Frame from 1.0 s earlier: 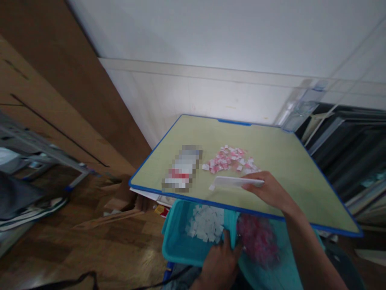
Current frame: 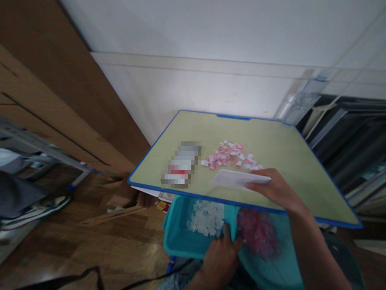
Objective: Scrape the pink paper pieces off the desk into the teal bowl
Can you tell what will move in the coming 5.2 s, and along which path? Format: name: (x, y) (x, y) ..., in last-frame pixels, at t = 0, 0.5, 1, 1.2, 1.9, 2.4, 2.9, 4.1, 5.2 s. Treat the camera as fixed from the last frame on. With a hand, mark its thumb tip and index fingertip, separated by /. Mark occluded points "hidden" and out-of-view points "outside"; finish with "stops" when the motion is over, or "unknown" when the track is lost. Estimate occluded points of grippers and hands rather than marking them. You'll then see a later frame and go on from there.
white plastic scraper card: (241, 179) (239, 169) (225, 166) (231, 163) (235, 169) (232, 182) (230, 179) (232, 186) (240, 177)
right hand: (247, 185)/(247, 188) (245, 171)/(240, 175) (231, 167)/(227, 170) (237, 169)/(233, 170) (239, 174)/(238, 178) (238, 184)/(238, 188) (236, 184)/(240, 189) (238, 190)/(237, 193) (244, 181)/(240, 183)

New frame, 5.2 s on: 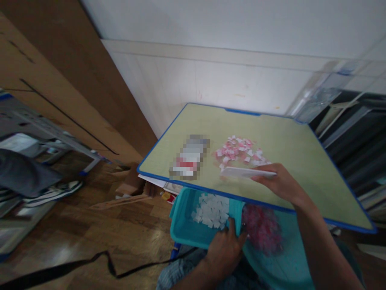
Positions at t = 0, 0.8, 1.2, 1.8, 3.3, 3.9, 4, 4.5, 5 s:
white plastic scraper card: (248, 172) (281, 177) (276, 178) (278, 181) (269, 188) (273, 180) (275, 181) (276, 184) (286, 187)
right hand: (253, 176)/(248, 178) (285, 182)/(280, 182) (276, 183)/(270, 182) (283, 185)/(280, 188) (278, 192)/(273, 193) (278, 185)/(272, 186) (279, 185)/(274, 185) (280, 190)/(276, 192) (291, 191)/(284, 191)

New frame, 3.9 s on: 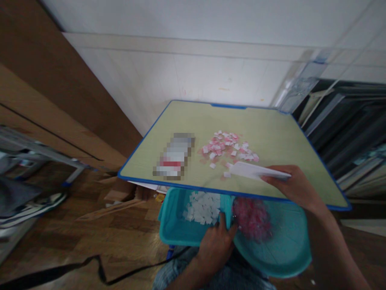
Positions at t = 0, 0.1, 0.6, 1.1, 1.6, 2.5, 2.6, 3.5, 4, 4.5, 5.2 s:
white plastic scraper card: (258, 172) (260, 172) (260, 175) (270, 178) (268, 183) (233, 181) (232, 181) (253, 178) (258, 165) (259, 174) (248, 164)
right hand: (262, 177)/(258, 178) (263, 177)/(259, 177) (264, 181)/(262, 183) (274, 181)/(268, 182) (272, 186)/(266, 189) (237, 184)/(230, 185) (237, 185)/(229, 186) (260, 180)/(252, 178) (261, 171)/(255, 170) (262, 175)/(253, 175) (255, 167)/(248, 165)

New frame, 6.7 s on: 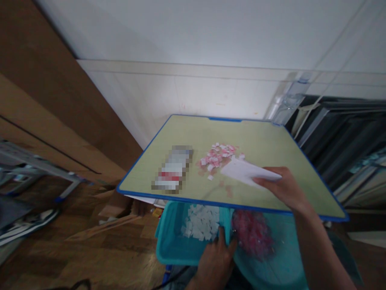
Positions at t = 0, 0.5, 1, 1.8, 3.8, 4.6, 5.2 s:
white plastic scraper card: (249, 172) (245, 183) (288, 173) (267, 177) (285, 171) (275, 190) (296, 211)
right hand: (255, 180)/(254, 182) (251, 187)/(251, 186) (293, 179)/(290, 183) (267, 179)/(260, 178) (293, 179)/(290, 179) (283, 194)/(277, 191) (297, 216)/(285, 212)

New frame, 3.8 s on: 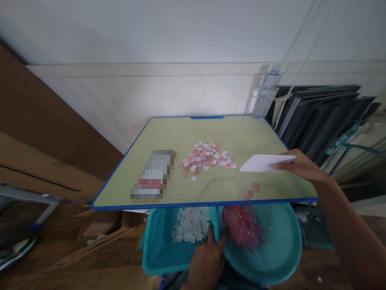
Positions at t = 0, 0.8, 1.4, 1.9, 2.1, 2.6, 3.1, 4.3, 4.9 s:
white plastic scraper card: (265, 163) (257, 182) (276, 200) (265, 163) (260, 169) (257, 168) (246, 162) (262, 182) (274, 182)
right hand: (272, 170)/(270, 169) (264, 185)/(260, 182) (276, 205)/(267, 202) (269, 169)/(264, 169) (266, 172)/(264, 175) (261, 171)/(264, 176) (253, 166)/(253, 170) (266, 185)/(263, 186) (280, 186)/(277, 188)

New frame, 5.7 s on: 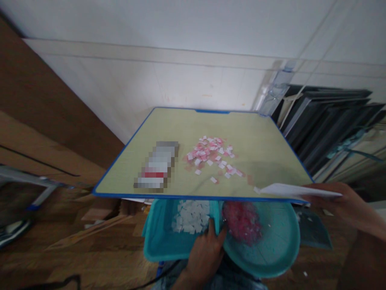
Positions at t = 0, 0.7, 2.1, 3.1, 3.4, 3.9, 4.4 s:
white plastic scraper card: (297, 191) (227, 172) (222, 169) (217, 173) (219, 179) (236, 174) (224, 173)
right hand: (302, 196)/(298, 197) (232, 176)/(227, 178) (232, 170)/(221, 174) (224, 172)/(217, 176) (227, 180)/(217, 184) (240, 176)/(232, 178) (230, 176)/(221, 178)

